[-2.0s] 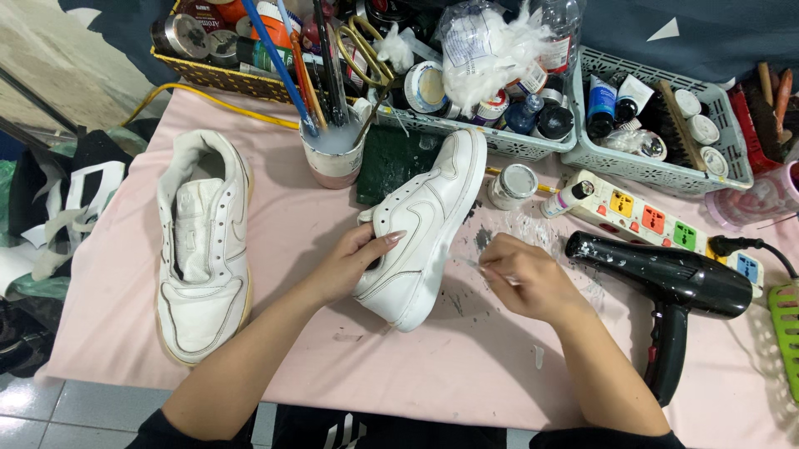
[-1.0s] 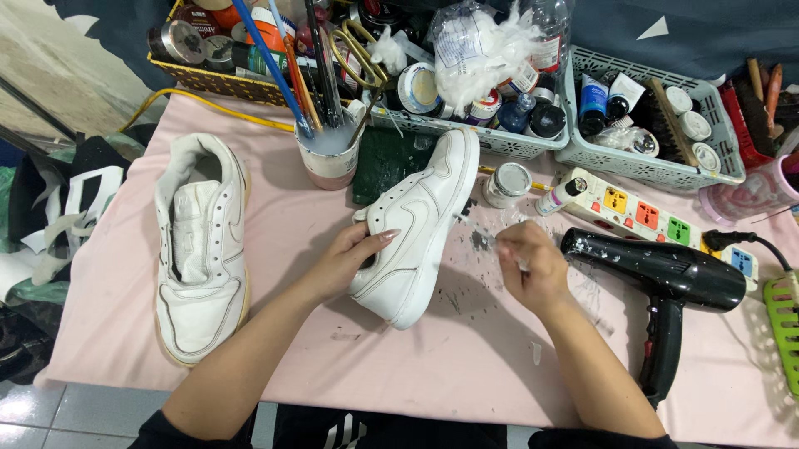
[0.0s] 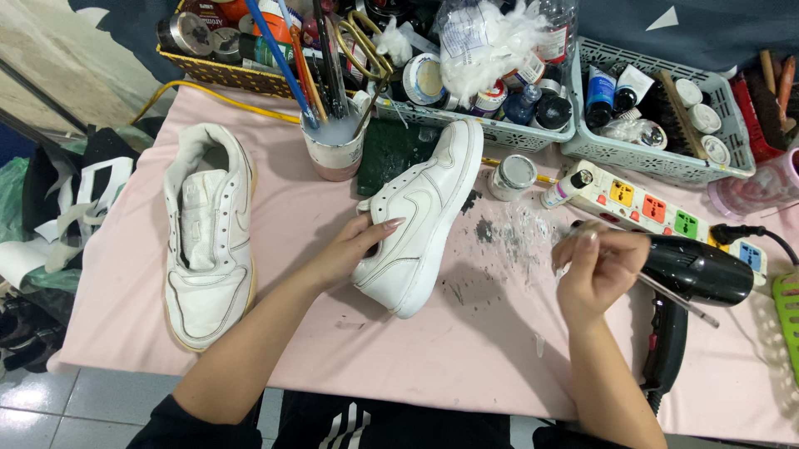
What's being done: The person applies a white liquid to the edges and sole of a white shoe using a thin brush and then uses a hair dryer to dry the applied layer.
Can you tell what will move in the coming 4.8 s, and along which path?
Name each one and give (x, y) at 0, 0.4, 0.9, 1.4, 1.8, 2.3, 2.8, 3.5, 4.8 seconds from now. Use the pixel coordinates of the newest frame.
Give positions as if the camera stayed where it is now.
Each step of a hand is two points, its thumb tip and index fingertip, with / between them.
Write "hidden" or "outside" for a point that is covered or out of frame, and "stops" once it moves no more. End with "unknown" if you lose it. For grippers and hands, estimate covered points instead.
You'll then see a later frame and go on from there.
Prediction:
white sneaker with white sole: (421, 220) (424, 213) (425, 217) (431, 230) (438, 227) (440, 229) (440, 231) (439, 231) (435, 227)
thin clear-handled brush: (647, 281) (518, 277) (572, 405) stops
black hair dryer: (674, 267) (674, 267) (674, 267) (662, 261) (716, 270) (726, 317) (715, 332) (717, 343) (672, 373)
left hand: (394, 224)/(408, 220) (391, 224)/(403, 219) (391, 234)/(406, 223) (409, 261)/(421, 249) (409, 257)/(423, 246) (410, 261)/(424, 251) (407, 259)/(422, 248) (406, 259)/(422, 247) (402, 254)/(419, 244)
right hand: (584, 236)/(592, 239) (496, 247)/(486, 223) (539, 255)/(527, 230) (643, 309)/(666, 313) (681, 351)/(709, 324) (699, 369)/(752, 361) (697, 372)/(764, 371) (698, 377)/(760, 371) (671, 405)/(732, 379)

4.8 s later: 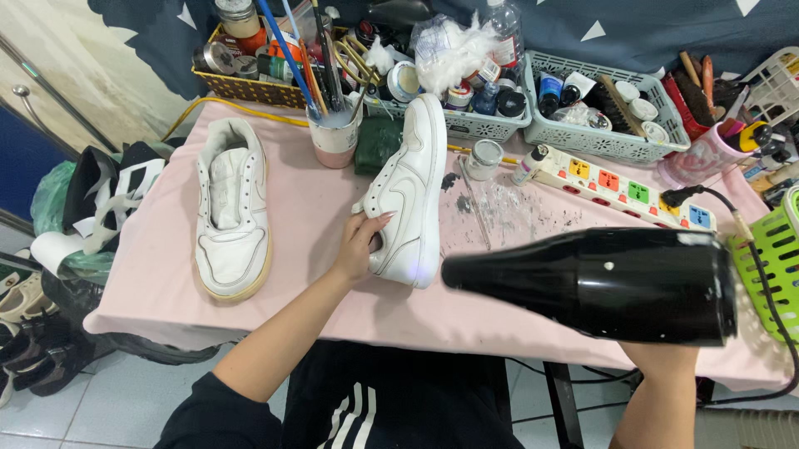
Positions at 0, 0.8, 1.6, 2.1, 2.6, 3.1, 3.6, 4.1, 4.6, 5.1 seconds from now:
white sneaker with white sole: (408, 195) (408, 192) (410, 195) (414, 197) (413, 199) (402, 198) (402, 198) (395, 190) stops
thin clear-handled brush: (474, 206) (474, 206) (474, 206) (474, 206) (474, 206) (474, 206) (474, 206) (438, 155) (440, 147) (495, 84)
black hair dryer: (605, 282) (637, 276) (633, 280) (644, 275) (622, 260) (632, 190) (595, 204) (595, 219) stops
left hand: (383, 217)/(398, 212) (384, 219)/(398, 211) (381, 225)/(397, 215) (384, 227)/(398, 219) (379, 226)/(396, 219) (371, 214)/(387, 204) (373, 216)/(388, 206) (368, 205)/(384, 198) stops
right hand: (603, 301)/(640, 266) (627, 278)/(661, 252) (628, 286)/(664, 257) (638, 279)/(674, 257) (612, 279)/(660, 247) (617, 240)/(639, 234) (580, 226)/(607, 206) (432, 218)/(445, 190) (450, 227)/(458, 201) (520, 169)/(515, 160)

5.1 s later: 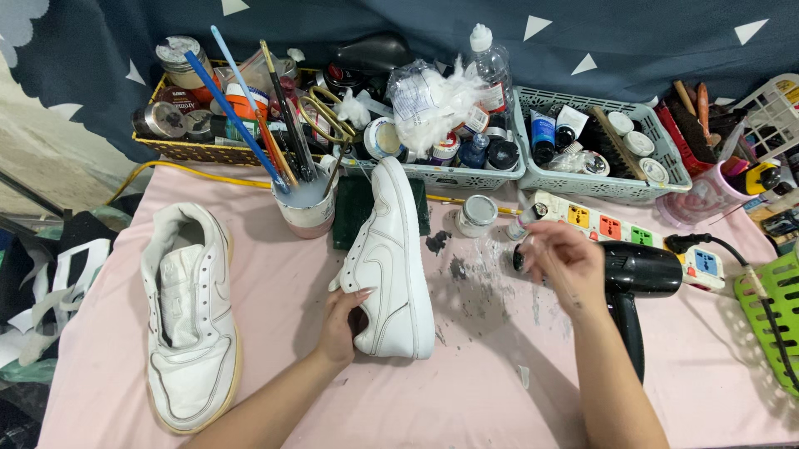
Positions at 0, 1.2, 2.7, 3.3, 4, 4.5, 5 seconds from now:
thin clear-handled brush: (532, 244) (532, 202) (515, 392) (514, 409) (424, 332) (431, 315) (403, 289)
left hand: (362, 292)/(377, 279) (363, 293)/(380, 278) (388, 302)/(385, 274) (387, 301)/(385, 274) (429, 303)/(441, 280) (407, 245)/(428, 230) (362, 252)/(384, 276)
right hand: (534, 241)/(527, 228) (499, 198)/(501, 193) (493, 370)/(509, 366) (481, 376)/(495, 378) (454, 297)/(453, 286) (478, 276)/(513, 254) (463, 230)/(516, 190)

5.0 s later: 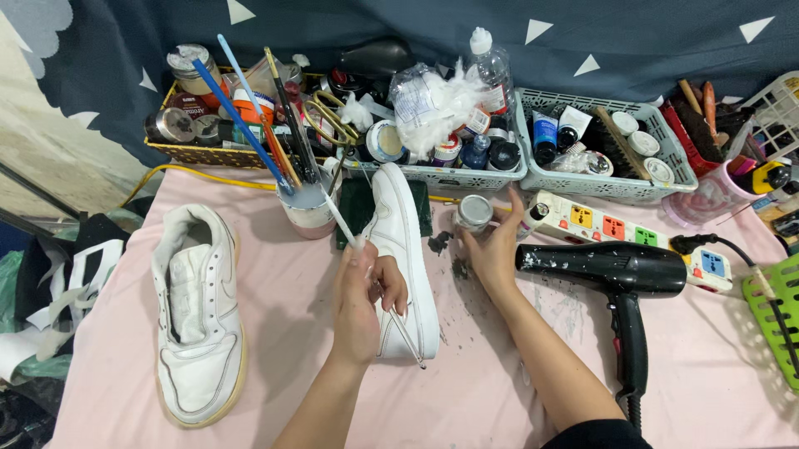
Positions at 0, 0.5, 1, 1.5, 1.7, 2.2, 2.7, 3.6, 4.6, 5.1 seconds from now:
thin clear-handled brush: (372, 274) (345, 250) (284, 269) (276, 248) (272, 245) (279, 246) (285, 246) (288, 248) (291, 289) (270, 233)
small jar of white paint: (473, 215) (412, 257) (324, 254) (318, 238) (316, 234) (320, 235) (323, 234) (323, 233) (333, 277) (334, 284)
black paintbrush with tan end: (292, 118) (292, 118) (292, 118) (292, 116) (285, 107) (335, 77) (356, 80) (347, 88) (294, 121) (294, 121)
left hand: (354, 249)/(375, 273) (360, 250)/(372, 237) (273, 248)/(292, 250) (274, 223)/(284, 232) (273, 222)/(282, 230) (279, 226)/(289, 234) (283, 224)/(293, 228) (284, 224)/(294, 233) (285, 263)/(298, 248) (289, 268)/(312, 263)
right hand: (460, 230)/(512, 191) (408, 283)/(484, 232) (354, 179)/(359, 146) (270, 101)/(292, 96) (272, 107)/(298, 102) (298, 56)/(316, 98) (315, 69)/(329, 106) (310, 71)/(323, 100) (274, 253)/(258, 263) (291, 221)/(250, 188)

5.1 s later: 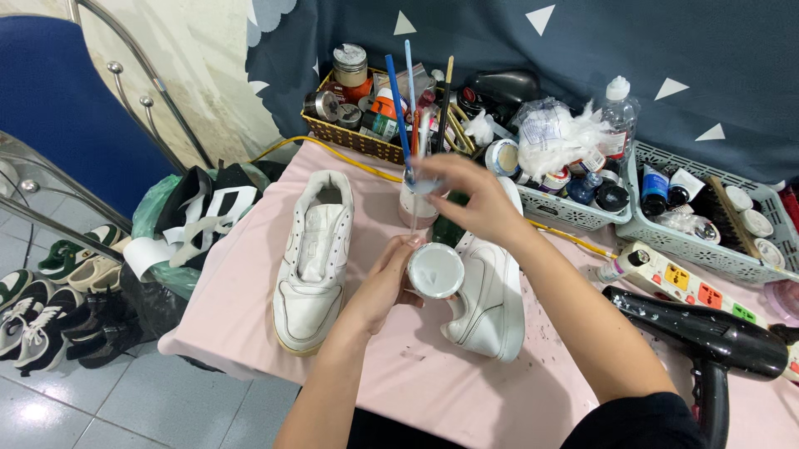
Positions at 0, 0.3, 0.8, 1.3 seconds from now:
thin clear-handled brush: (416, 206) (535, 128) (775, 370) (705, 419)
small jar of white paint: (436, 271) (439, 263) (540, 302) (592, 354)
left hand: (411, 242)/(425, 246) (406, 243)/(432, 231) (510, 281)/(529, 254) (560, 331)/(586, 316)
right hand: (433, 202)/(416, 164) (531, 120)/(539, 97) (740, 355)/(758, 355) (654, 384)/(657, 387)

